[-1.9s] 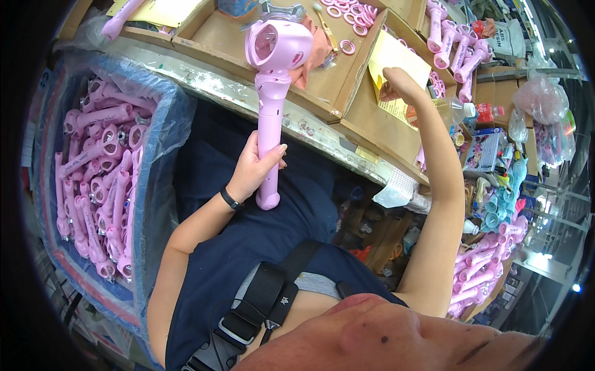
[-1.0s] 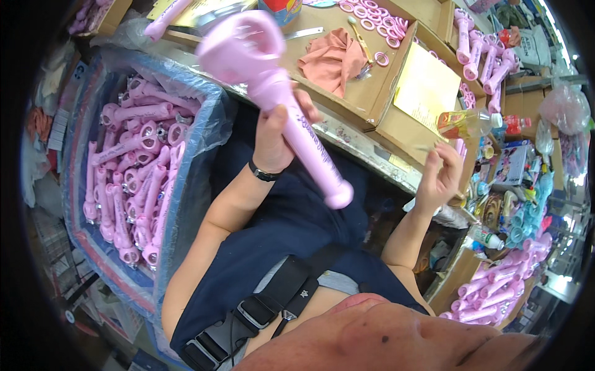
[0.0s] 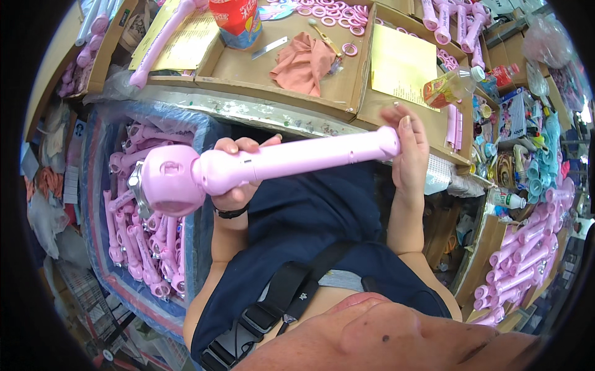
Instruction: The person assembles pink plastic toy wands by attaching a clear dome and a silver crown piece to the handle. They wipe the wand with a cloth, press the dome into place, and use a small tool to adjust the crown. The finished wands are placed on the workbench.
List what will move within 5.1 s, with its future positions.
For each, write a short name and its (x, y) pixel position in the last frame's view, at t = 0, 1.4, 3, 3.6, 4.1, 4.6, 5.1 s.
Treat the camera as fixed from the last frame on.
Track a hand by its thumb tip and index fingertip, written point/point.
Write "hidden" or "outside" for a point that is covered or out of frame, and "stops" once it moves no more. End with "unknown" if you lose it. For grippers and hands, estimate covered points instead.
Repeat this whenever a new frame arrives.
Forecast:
pink toy wand with silver crown: (260, 164) (275, 143) (279, 143) (273, 155) (267, 48) (257, 88) (258, 97)
left hand: (241, 195)/(235, 142) (268, 155)/(264, 129) (271, 155)/(266, 128) (276, 173)/(261, 135) (276, 90)/(245, 48) (266, 108)/(293, 149) (279, 153)/(308, 135)
right hand: (406, 119)/(400, 107) (354, 134)/(355, 137) (350, 133)/(352, 135) (346, 128)/(369, 121) (299, 137)/(315, 114) (293, 193)/(292, 174) (298, 193)/(299, 174)

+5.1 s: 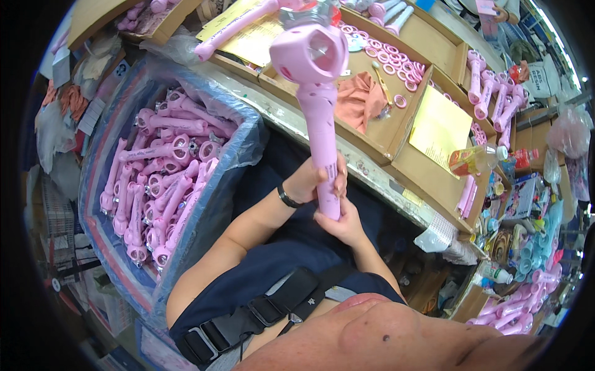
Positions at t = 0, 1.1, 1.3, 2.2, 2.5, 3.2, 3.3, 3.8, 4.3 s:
pink toy wand with silver crown: (320, 116) (325, 148) (333, 146) (461, 56) (459, 58) (451, 57) stops
pink toy wand with silver crown: (155, 152) (155, 152) (155, 152) (155, 152) (155, 152) (158, 153) (163, 153) (148, 173) (259, 112)
salmon-colored cloth: (360, 100) (360, 100) (360, 100) (360, 100) (360, 100) (360, 100) (360, 100) (351, 107) (392, 96)
left hand: (323, 171)/(348, 165) (301, 120)/(333, 105) (321, 102)/(318, 81) (270, 149)/(274, 137) (215, 179)/(220, 174) (156, 160)/(152, 155) (152, 153)/(152, 150) (125, 200)/(120, 191) (243, 213)/(240, 197)
right hand: (316, 214)/(322, 197) (319, 222)/(327, 207) (325, 236)/(324, 224) (448, 83)/(446, 89) (454, 76)/(453, 79) (453, 103)/(457, 99) (451, 123)/(454, 118) (350, 102)/(349, 94) (444, 76)/(437, 67)

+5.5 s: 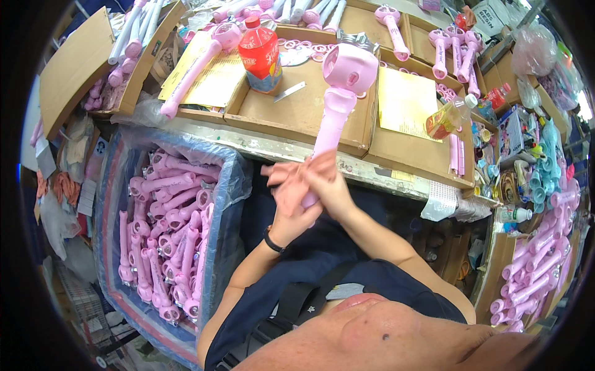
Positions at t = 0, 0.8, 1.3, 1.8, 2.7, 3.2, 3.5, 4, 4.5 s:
pink toy wand with silver crown: (333, 122) (307, 117) (254, 178) (234, 176) (258, 185) (291, 198) (294, 211) (308, 213) (315, 205)
salmon-colored cloth: (299, 180) (311, 198) (327, 214) (337, 208) (348, 181) (338, 179) (356, 176) (364, 171) (364, 173)
left hand: (325, 201)/(315, 174) (276, 186)/(263, 154) (200, 179)/(221, 147) (167, 169)/(201, 127) (229, 166)/(267, 155) (298, 184)/(296, 160) (272, 177)/(316, 196) (324, 214)/(318, 184) (331, 216)/(297, 165)
right hand: (308, 162)/(309, 153) (303, 206)/(306, 185) (341, 196)/(341, 182) (340, 199)/(324, 203) (340, 179)/(341, 154) (320, 168)/(320, 149) (334, 162)/(328, 140) (344, 160)/(328, 146) (340, 165)/(330, 147)

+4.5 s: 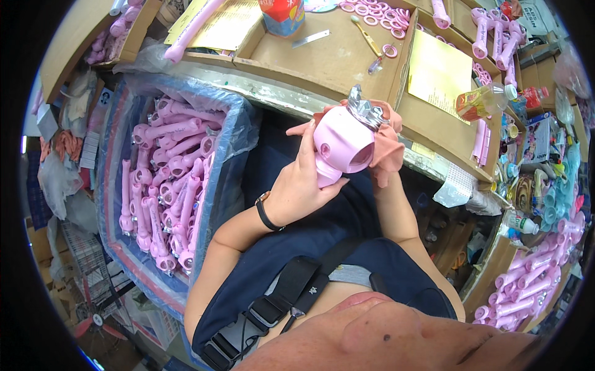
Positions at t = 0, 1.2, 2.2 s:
pink toy wand with silver crown: (324, 172) (304, 164) (233, 126)
salmon-colored cloth: (385, 141) (368, 141) (318, 179)
left hand: (339, 183)/(309, 121) (296, 139)/(329, 143) (170, 125)/(200, 95)
right hand: (359, 127)/(350, 105) (345, 141)/(348, 118) (326, 170)/(321, 151)

